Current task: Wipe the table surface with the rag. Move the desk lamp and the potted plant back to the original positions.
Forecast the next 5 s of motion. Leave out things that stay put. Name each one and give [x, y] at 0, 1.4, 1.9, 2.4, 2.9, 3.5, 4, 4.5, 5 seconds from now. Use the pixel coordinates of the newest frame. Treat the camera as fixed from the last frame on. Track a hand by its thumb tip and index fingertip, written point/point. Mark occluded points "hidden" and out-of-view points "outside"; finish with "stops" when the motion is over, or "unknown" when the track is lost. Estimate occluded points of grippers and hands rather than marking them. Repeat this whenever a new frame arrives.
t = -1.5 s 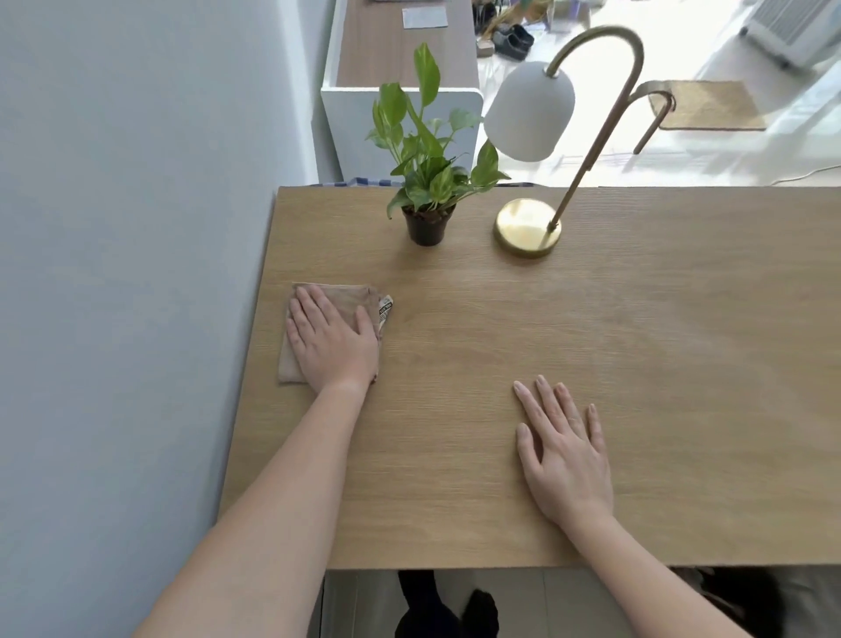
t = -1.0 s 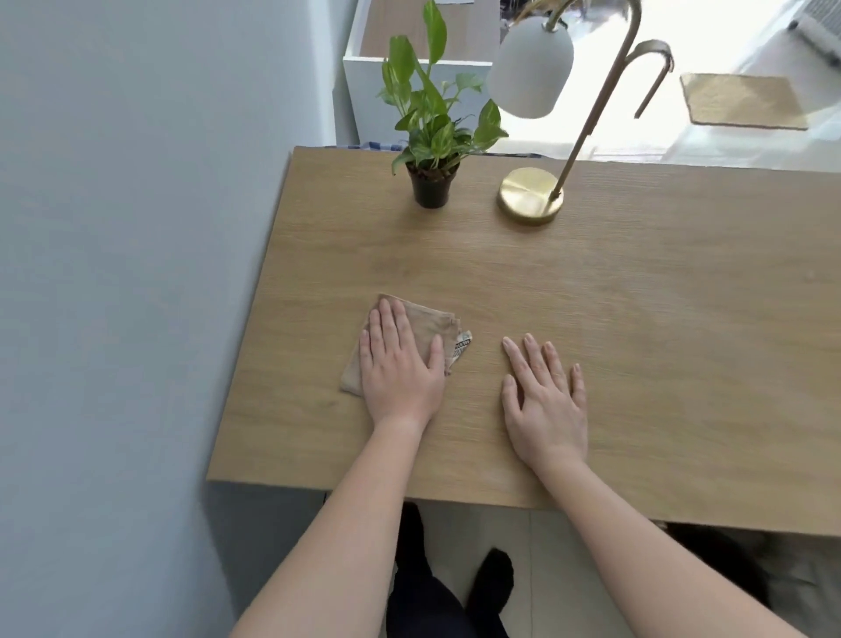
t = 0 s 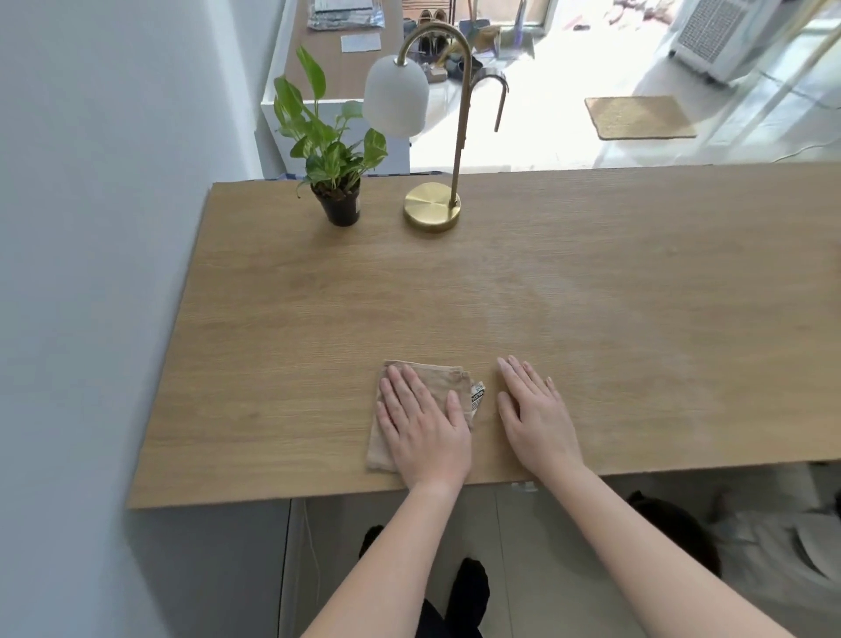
beige cloth rag: [420, 416] [618, 321] [624, 321] [544, 309] [482, 347] [378, 363] [372, 427] [372, 431] [365, 427]
left hand: [448, 394]/[398, 370] [410, 345]/[381, 313] [410, 343]/[382, 312] [355, 342]/[332, 313] [299, 349]/[267, 327] [280, 364]/[266, 336] [270, 379]/[259, 348] [271, 378]/[259, 347] [304, 287]/[305, 269]
right hand: [505, 393]/[503, 357] [585, 295]/[610, 278] [589, 305]/[599, 279] [512, 302]/[510, 271] [449, 345]/[441, 308] [329, 365]/[339, 327] [313, 434]/[318, 387] [344, 401]/[341, 382] [425, 306]/[422, 294]

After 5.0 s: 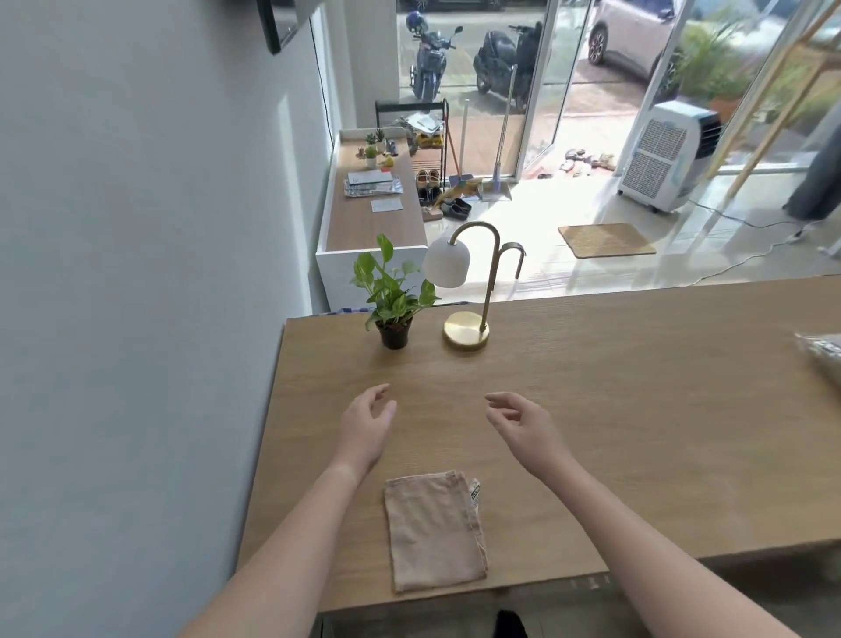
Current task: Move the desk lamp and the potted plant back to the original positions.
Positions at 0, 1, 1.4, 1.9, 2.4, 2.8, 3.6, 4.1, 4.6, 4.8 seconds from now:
brass desk lamp with white shade: [476, 284] [480, 276] [477, 279] [482, 297] [487, 331] [491, 360] [494, 379] stops
left hand: [393, 402]/[388, 387] [468, 224]/[455, 211] [465, 230]/[460, 223] [468, 245]/[465, 236] [467, 282]/[465, 270] [471, 312]/[469, 298] [477, 337]/[475, 321] [481, 332]/[475, 319] [360, 338]/[377, 343] [340, 353]/[364, 359]
right hand: [488, 412]/[484, 402] [485, 297]/[489, 292] [482, 306]/[476, 309] [488, 325]/[487, 335] [496, 360]/[498, 373] [498, 391]/[502, 405] [500, 407]/[492, 409] [503, 410]/[505, 404] [477, 396]/[471, 411] [464, 380]/[453, 389]

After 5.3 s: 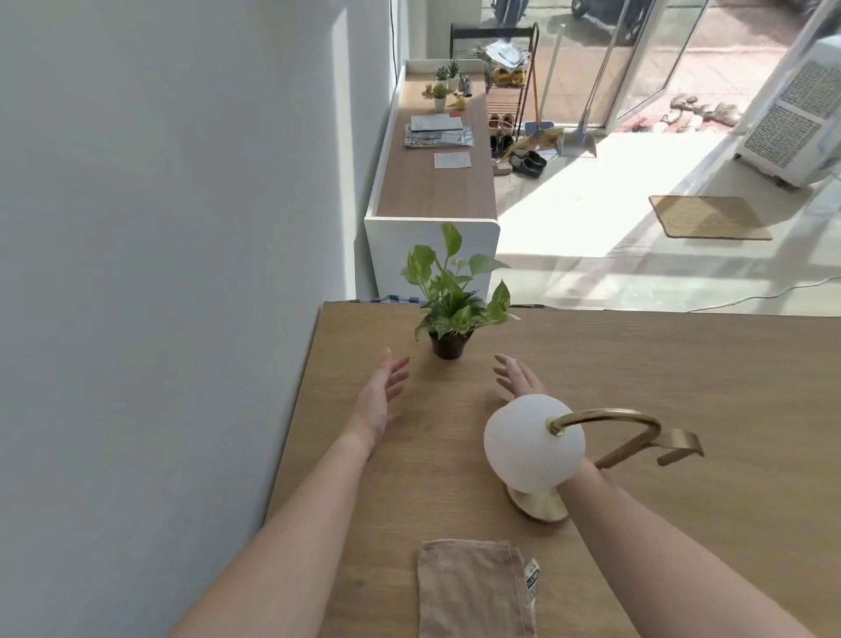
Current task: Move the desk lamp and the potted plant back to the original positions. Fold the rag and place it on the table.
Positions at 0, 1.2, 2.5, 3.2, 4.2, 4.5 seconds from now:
green plant in black pot: [453, 304] [440, 320] [423, 435] [433, 444] [437, 451] [437, 451]
left hand: [387, 349]/[411, 357] [390, 329]/[415, 338] [355, 450]/[402, 442] [376, 463]/[404, 454] [414, 540]/[412, 527] [433, 565]/[427, 538]
right hand: [505, 354]/[491, 358] [489, 342]/[463, 342] [490, 459]/[448, 452] [490, 473]/[459, 463] [512, 551]/[503, 537] [501, 563]/[503, 546]

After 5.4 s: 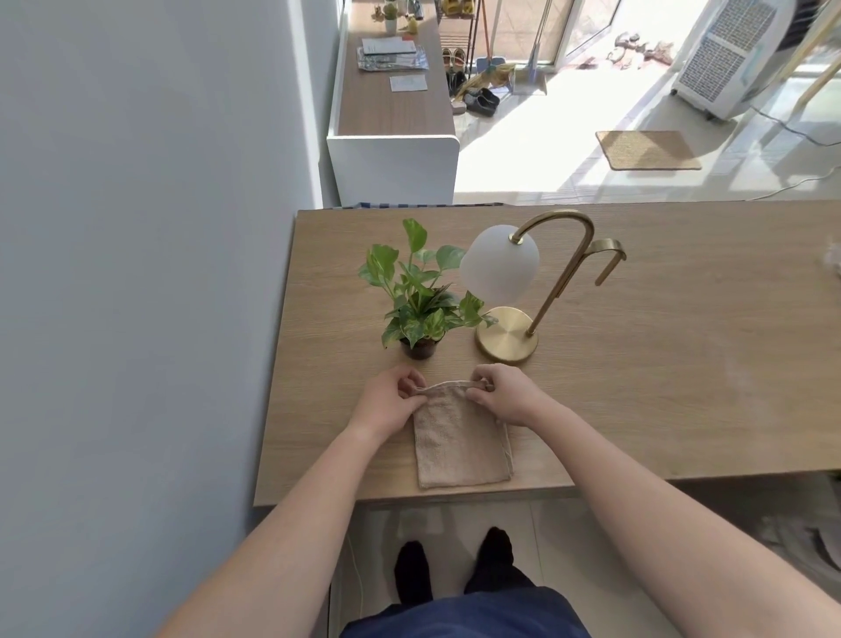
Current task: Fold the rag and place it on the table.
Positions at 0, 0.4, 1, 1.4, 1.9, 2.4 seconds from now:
beige cloth rag: [461, 434] [461, 436] [535, 417] [639, 457] [645, 421] [639, 413]
left hand: [426, 400]/[422, 391] [430, 397]/[421, 389] [503, 399]/[491, 387] [590, 427]/[584, 407] [586, 390]/[588, 379] [582, 376]/[581, 363]
right hand: [467, 390]/[473, 391] [477, 388]/[481, 393] [576, 406]/[587, 401] [674, 431]/[684, 425] [656, 380]/[655, 379] [648, 375]/[636, 352]

